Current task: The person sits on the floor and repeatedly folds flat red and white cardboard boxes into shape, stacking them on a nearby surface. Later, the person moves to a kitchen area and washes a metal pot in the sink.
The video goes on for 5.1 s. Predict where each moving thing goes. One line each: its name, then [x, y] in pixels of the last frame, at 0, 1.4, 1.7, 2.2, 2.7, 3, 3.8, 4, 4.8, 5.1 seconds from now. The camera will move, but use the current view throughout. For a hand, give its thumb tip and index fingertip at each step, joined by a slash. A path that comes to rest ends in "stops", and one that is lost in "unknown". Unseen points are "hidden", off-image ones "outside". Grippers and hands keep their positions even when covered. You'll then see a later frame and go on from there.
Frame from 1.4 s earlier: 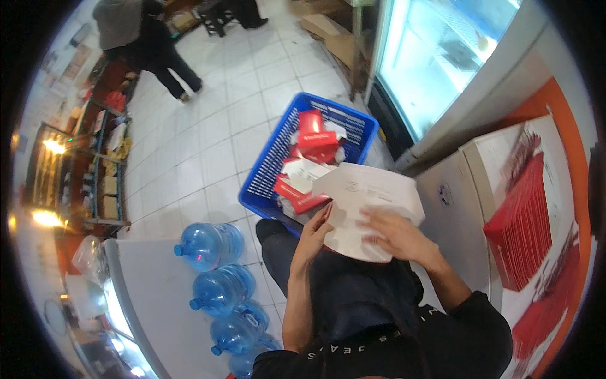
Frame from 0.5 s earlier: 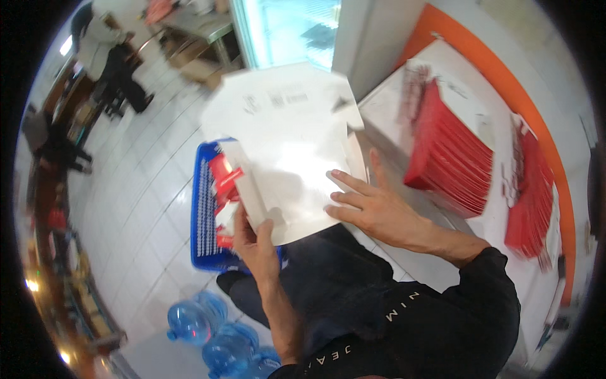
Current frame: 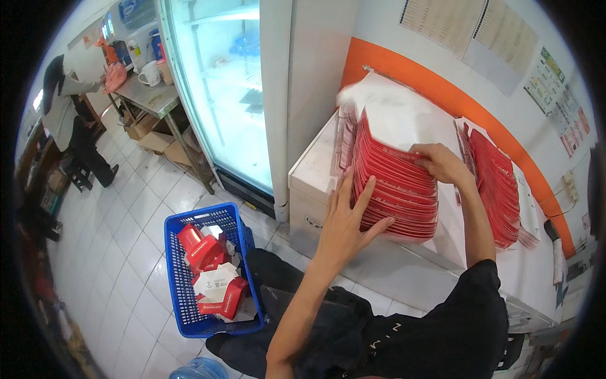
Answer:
red and white cardboard box: [398, 123] hidden hidden hidden [393, 141] [393, 141] hidden hidden hidden hidden
red and white cardboard box: [220, 289] [205, 302] [201, 300] [283, 281] [260, 280] [246, 203] [395, 134] [393, 132] hidden hidden
left hand: [388, 225]/[376, 174] [227, 301]/[224, 302] [197, 310]/[205, 307] [322, 317]/[319, 309] [292, 320]/[294, 313] [278, 295]/[269, 286] [378, 241]/[382, 206] [375, 239]/[377, 205] [222, 302]/[225, 310] [233, 294]/[232, 302]
right hand: [419, 161]/[412, 155] [285, 296]/[267, 285] [270, 299]/[252, 289] [292, 276]/[286, 270] [308, 306]/[295, 297] [323, 247]/[308, 246] [396, 142]/[398, 153] [384, 133]/[386, 148] [280, 287]/[267, 263] [281, 285]/[267, 260]

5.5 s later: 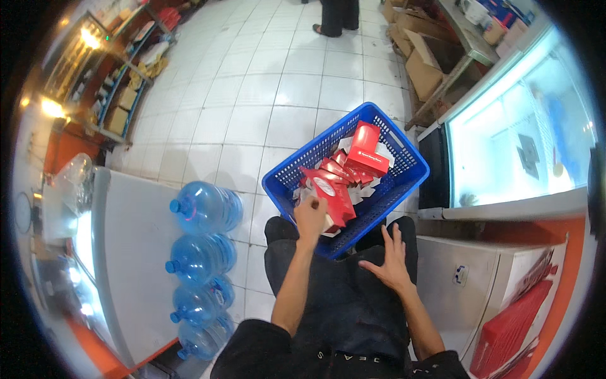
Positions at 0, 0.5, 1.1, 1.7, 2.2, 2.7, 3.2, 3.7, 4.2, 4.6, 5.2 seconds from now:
red and white cardboard box: [327, 197] [389, 134] [379, 125] [386, 128] [404, 153] [383, 181] [354, 229] [363, 237] [359, 239] [359, 238] [402, 245]
left hand: [324, 200]/[321, 203] [367, 207]/[354, 189] [344, 212]/[334, 204] [382, 130]/[363, 113] [391, 169]/[383, 148] [379, 202]/[368, 192] [361, 273]/[358, 247] [365, 277]/[363, 250] [361, 279]/[359, 252] [363, 279]/[359, 251] [393, 285]/[401, 270]
right hand: [365, 261]/[388, 226] [415, 226]/[424, 214] [383, 258]/[388, 249] [388, 257]/[390, 255] [387, 254]/[390, 250] [385, 250]/[387, 246] [377, 246]/[380, 239] [381, 255]/[383, 246] [379, 257]/[380, 249] [377, 258]/[381, 247] [422, 256]/[424, 245]

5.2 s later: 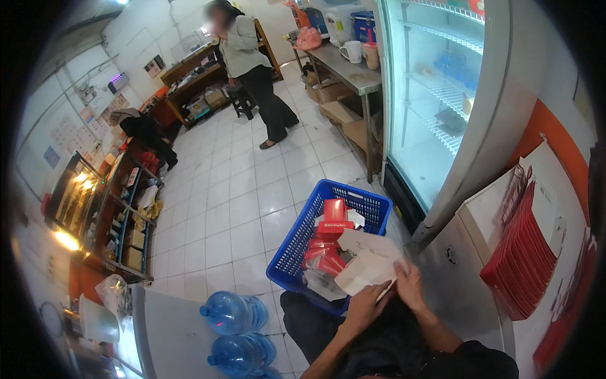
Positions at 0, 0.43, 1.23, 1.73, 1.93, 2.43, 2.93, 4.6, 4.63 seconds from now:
red and white cardboard box: [369, 263] [400, 272] [404, 274] [404, 279] [404, 280] [399, 276] [398, 279] [370, 254] [370, 253]
left hand: [387, 298]/[387, 283] [398, 305]/[398, 293] [410, 314]/[409, 295] [409, 317]/[412, 299] [408, 317]/[412, 299] [406, 321]/[412, 299] [407, 322]/[413, 300] [354, 292]/[345, 277] [352, 291]/[345, 278]
right hand: [395, 263]/[397, 255] [428, 256]/[427, 253] [426, 259]/[429, 256] [420, 260]/[432, 259] [419, 260]/[426, 257] [417, 258]/[420, 255] [424, 250]/[426, 231] [404, 274]/[410, 263] [403, 275]/[408, 264]

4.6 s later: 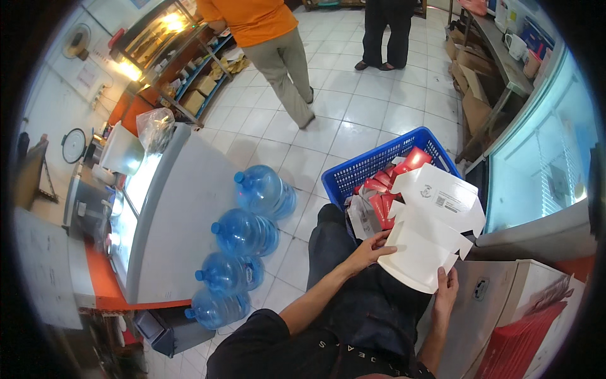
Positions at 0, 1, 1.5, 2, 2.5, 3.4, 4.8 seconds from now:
red and white cardboard box: [431, 227] [406, 230] [404, 236] [407, 221] [403, 209] hidden hidden
left hand: [395, 250]/[394, 232] [373, 222]/[382, 225] [371, 222]/[379, 221] [386, 241]/[387, 238] [385, 226]/[387, 221] [403, 255]/[410, 244] [380, 231]/[372, 224]
right hand: [440, 270]/[447, 263] [424, 271]/[432, 257] [427, 264]/[431, 253] [430, 260]/[443, 249] [411, 273]/[407, 265] unknown

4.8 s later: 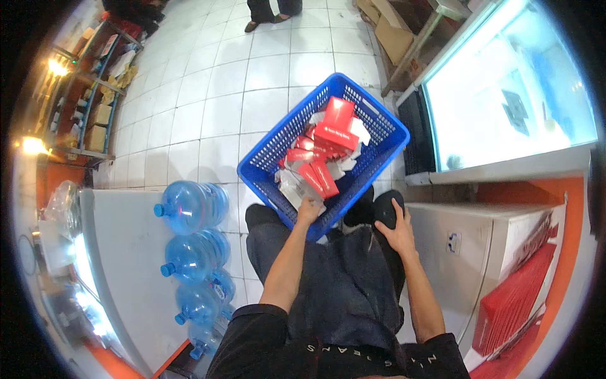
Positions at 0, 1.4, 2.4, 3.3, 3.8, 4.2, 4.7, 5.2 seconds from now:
red and white cardboard box: [336, 137] [372, 225] [383, 245] [383, 242] [400, 201] hidden [548, 277] [554, 278]
left hand: [324, 202]/[313, 195] [359, 273]/[375, 256] [375, 301]/[397, 279] [348, 255]/[337, 227] [357, 236]/[356, 207] [494, 329]/[542, 288] [465, 327]/[503, 323] [466, 326]/[503, 323]
right hand: [379, 227]/[396, 202] [423, 225]/[436, 209] [403, 230]/[400, 221] [409, 272]/[419, 251] [402, 297]/[406, 284] [547, 322]/[553, 313] [538, 297]/[542, 289] [539, 297]/[543, 289]

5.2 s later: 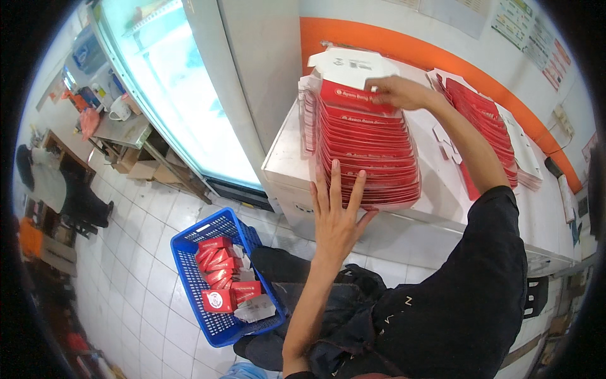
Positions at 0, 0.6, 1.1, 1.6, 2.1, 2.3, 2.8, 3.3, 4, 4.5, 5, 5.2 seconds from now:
red and white cardboard box: [358, 81] [361, 99] [354, 111] [346, 111] hidden hidden hidden hidden hidden hidden hidden hidden
red and white cardboard box: [218, 300] [218, 300] [218, 300] [218, 300] [218, 300] [217, 307] [218, 294] [211, 295] [231, 298] [229, 295] [237, 297] [244, 286]
left hand: [375, 214]/[367, 173] [380, 216]/[365, 177] [388, 205]/[373, 167] [367, 212]/[334, 183] [270, 295]/[248, 297] [242, 303]/[236, 311] [233, 295]/[234, 301] [250, 299]/[239, 299] [275, 300]/[265, 297] [276, 299]/[268, 295] [272, 307]/[266, 302] [264, 314]/[255, 307]
right hand: [376, 101]/[370, 95] [347, 95]/[355, 109] [350, 132]/[364, 139] [338, 135]/[342, 119] [278, 262]/[262, 238] [279, 275]/[262, 251] [279, 268]/[263, 244] [255, 281]/[251, 253] [261, 293]/[254, 261] [255, 295]/[243, 257] [268, 282]/[250, 260] [270, 259]/[259, 248]

